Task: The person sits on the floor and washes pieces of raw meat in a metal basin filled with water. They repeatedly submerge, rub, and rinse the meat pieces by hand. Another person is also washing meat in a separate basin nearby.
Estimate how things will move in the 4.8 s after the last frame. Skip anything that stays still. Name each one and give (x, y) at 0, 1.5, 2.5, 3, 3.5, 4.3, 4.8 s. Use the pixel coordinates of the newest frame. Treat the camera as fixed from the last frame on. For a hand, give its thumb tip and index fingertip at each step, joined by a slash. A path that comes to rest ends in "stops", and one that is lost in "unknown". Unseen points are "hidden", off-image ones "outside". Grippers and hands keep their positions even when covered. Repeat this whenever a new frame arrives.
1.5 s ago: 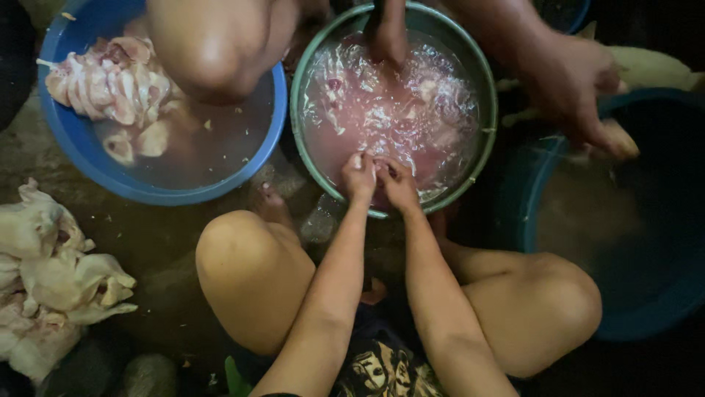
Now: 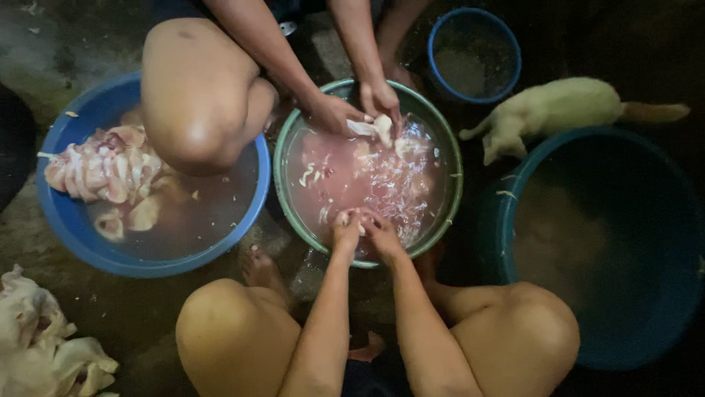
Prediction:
pale raw chicken chunk: (360, 224) (357, 224) (351, 224) (363, 228) (537, 210) hidden hidden
left hand: (358, 209)/(360, 210) (352, 217)/(352, 217) (330, 208)/(342, 205) (362, 205)/(360, 209) (375, 219)/(345, 213) (382, 218)/(363, 209) (371, 215)/(373, 223)
right hand: (363, 217)/(359, 210) (369, 214)/(370, 213) (368, 220)/(371, 212) (371, 216)/(371, 215) (529, 222)/(522, 218) (423, 203)/(442, 192) (374, 210)/(365, 215)

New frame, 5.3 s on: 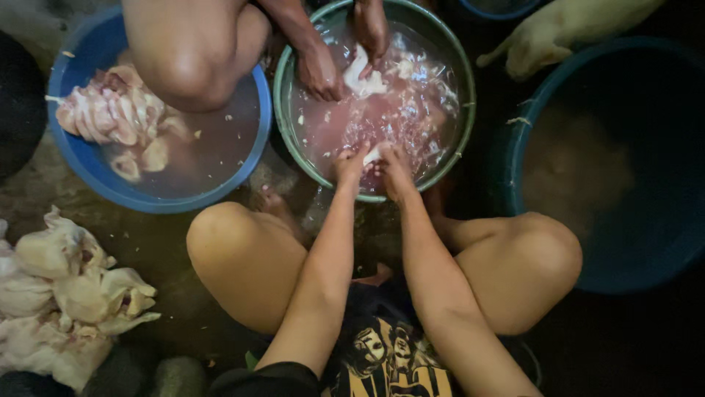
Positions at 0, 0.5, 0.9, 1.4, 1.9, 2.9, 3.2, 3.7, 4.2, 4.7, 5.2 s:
small white chicken piece: (372, 157) (387, 151) (389, 151) (390, 152) (377, 165) hidden hidden hidden hidden hidden hidden
left hand: (368, 140)/(364, 149) (382, 155)/(386, 156) (390, 160)/(390, 176) (380, 153)/(383, 159) (374, 155)/(381, 154) (402, 169)/(386, 169) (405, 161)/(388, 159) (393, 147)/(394, 145) (389, 164)/(385, 162) (387, 164)/(388, 160) (372, 158)/(372, 156)
right hand: (383, 142)/(379, 143) (392, 136)/(386, 138) (392, 134)/(388, 138) (370, 140)/(372, 141) (376, 141)/(371, 146) (499, 136)/(547, 146) (424, 135)/(437, 126) (395, 141)/(389, 140) (412, 142)/(398, 139) (414, 141)/(394, 136) (416, 142)/(403, 133)

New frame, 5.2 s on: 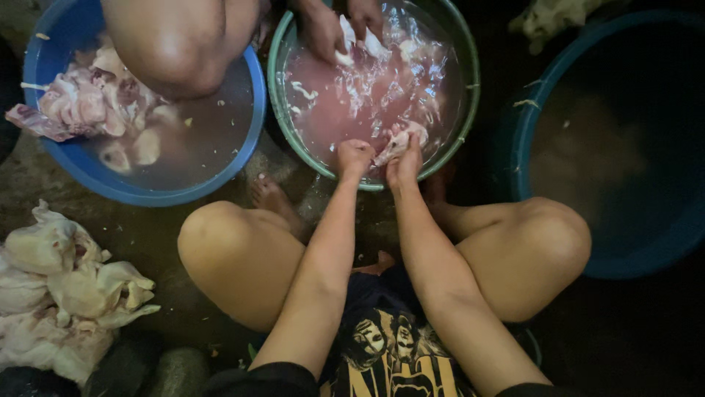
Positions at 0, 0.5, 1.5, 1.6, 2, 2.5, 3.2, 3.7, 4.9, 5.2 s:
pink and white chicken piece: (400, 142) (406, 142) (391, 140) (381, 142) (368, 139) (363, 140) (377, 148) (387, 154) hidden hidden
left hand: (371, 144)/(371, 141) (351, 109)/(349, 107) (373, 123)/(375, 114) (364, 119)/(369, 111) (356, 120)/(364, 112) (362, 128)/(362, 142) (372, 132)/(375, 134) (385, 130)/(395, 153) (415, 149)/(401, 127) (411, 122)/(403, 122)
right hand: (417, 127)/(403, 117) (432, 126)/(416, 113) (415, 126)/(391, 123) (386, 128)/(379, 128) (365, 146)/(368, 125) (376, 148)/(365, 131) (378, 134)/(361, 137) (400, 119)/(375, 136) (547, 116)/(587, 121) (464, 116)/(475, 107)

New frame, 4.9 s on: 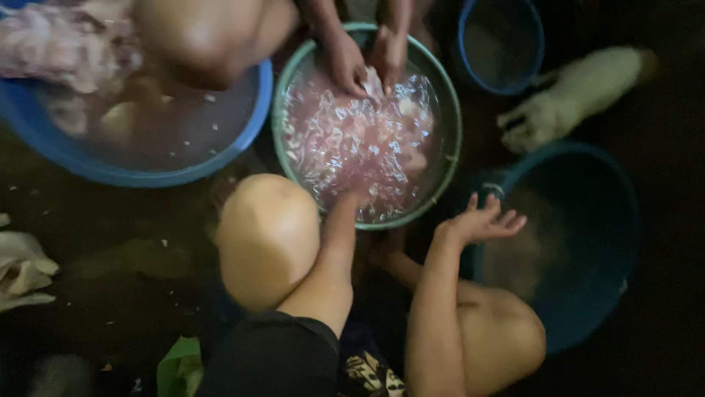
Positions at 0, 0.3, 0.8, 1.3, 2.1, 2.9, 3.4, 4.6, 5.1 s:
small pinkish chicken piece: hidden hidden (358, 181) (351, 176) (349, 173) (343, 174) (347, 179) (340, 176) (351, 177)
left hand: (380, 195)/(372, 172) (384, 171)/(375, 168) (363, 182)/(361, 177) (354, 186)/(349, 155) (344, 161)/(342, 158) (341, 162)/(340, 161) (337, 158)/(347, 159) (322, 149)/(335, 162) (347, 162)/(349, 157)
right hand: (496, 203)/(523, 216) (431, 181)/(440, 176) (375, 169)/(361, 171) (349, 171)/(351, 162) (351, 170)/(356, 164) (342, 171)/(351, 166) (357, 169)/(376, 163) (337, 180)/(345, 174) (357, 177)/(366, 172)

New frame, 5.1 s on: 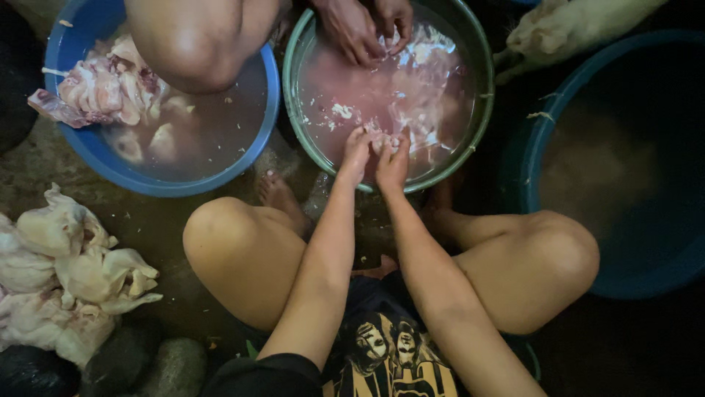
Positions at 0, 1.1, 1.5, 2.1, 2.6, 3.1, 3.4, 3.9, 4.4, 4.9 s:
small pinkish chicken piece: (382, 141) (372, 141) (365, 143) (379, 143) (393, 148) (373, 150) (370, 147) (508, 138) hidden hidden
left hand: (373, 126)/(376, 121) (362, 122)/(367, 121) (355, 125)/(359, 122) (375, 129)/(380, 130) (385, 131)/(380, 128) (358, 124)/(369, 127) (350, 120)/(360, 125) (381, 139)/(378, 138) (383, 144)/(374, 140) (389, 156)/(380, 158)
right hand: (387, 140)/(397, 132) (375, 142)/(383, 135) (369, 143)/(373, 136) (382, 141)/(389, 134) (405, 133)/(387, 142) (378, 133)/(368, 153) (359, 136)/(366, 140) (519, 151)/(521, 144) (435, 131)/(451, 118) (396, 137)/(397, 125)

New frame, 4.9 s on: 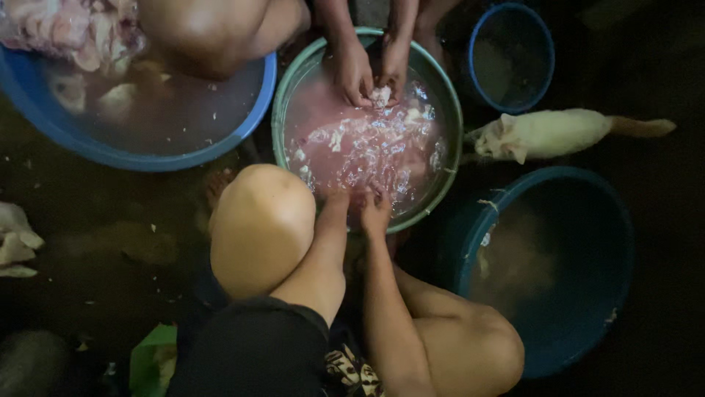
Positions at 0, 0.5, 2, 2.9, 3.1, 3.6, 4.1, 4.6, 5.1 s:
chicken piece with long white skin: hidden hidden (351, 166) (365, 171) (362, 172) (348, 190) (340, 186) (353, 171) (344, 191)
left hand: (354, 198)/(345, 197) (365, 182)/(360, 176) (350, 162)/(357, 167) (356, 174)/(348, 175) (355, 179)/(348, 176) (357, 194)/(348, 187) (352, 186)/(343, 183) (342, 177)/(335, 170) (352, 197)/(345, 191)
right hand: (368, 185)/(371, 175) (370, 182)/(376, 178) (345, 182)/(357, 168) (354, 172)/(344, 173) (349, 176)/(345, 174) (373, 153)/(365, 156) (350, 165)/(352, 170) (393, 164)/(367, 157) (370, 153)/(367, 157)

